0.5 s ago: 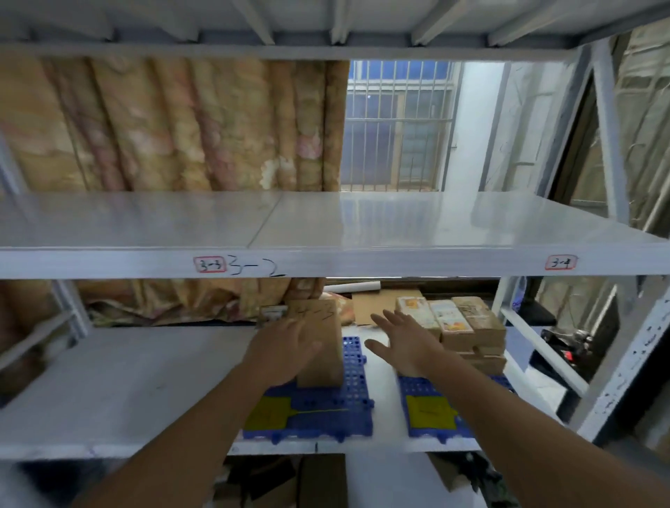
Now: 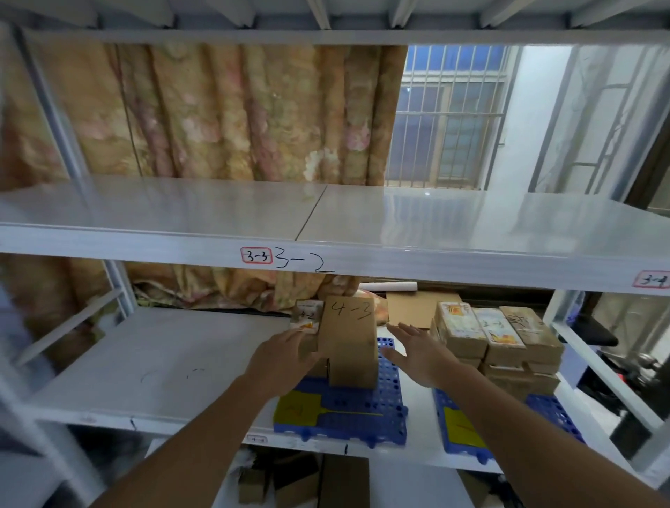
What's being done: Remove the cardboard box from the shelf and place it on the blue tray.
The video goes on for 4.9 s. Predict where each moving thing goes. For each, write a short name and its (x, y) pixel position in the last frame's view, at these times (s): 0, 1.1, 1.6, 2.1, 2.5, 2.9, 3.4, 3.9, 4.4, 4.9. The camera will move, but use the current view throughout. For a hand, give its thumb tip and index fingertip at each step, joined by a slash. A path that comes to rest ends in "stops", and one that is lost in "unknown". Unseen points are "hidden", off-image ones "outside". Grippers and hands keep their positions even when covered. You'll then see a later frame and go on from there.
left hand: (320, 350)/(305, 325) (306, 322)/(302, 323) (308, 322)/(306, 322) (309, 316)/(303, 319) (318, 313)/(313, 294) (344, 337)/(339, 310) (453, 396)/(436, 361) (473, 398)/(455, 367) (460, 347)/(438, 330) (459, 320)/(438, 323)
right hand: (383, 347)/(388, 322) (376, 326)/(368, 330) (375, 328)/(370, 338) (368, 317)/(383, 324) (355, 325)/(376, 298) (366, 335)/(391, 311) (474, 398)/(482, 363) (509, 398)/(513, 363) (553, 352)/(556, 336) (567, 333)/(560, 338)

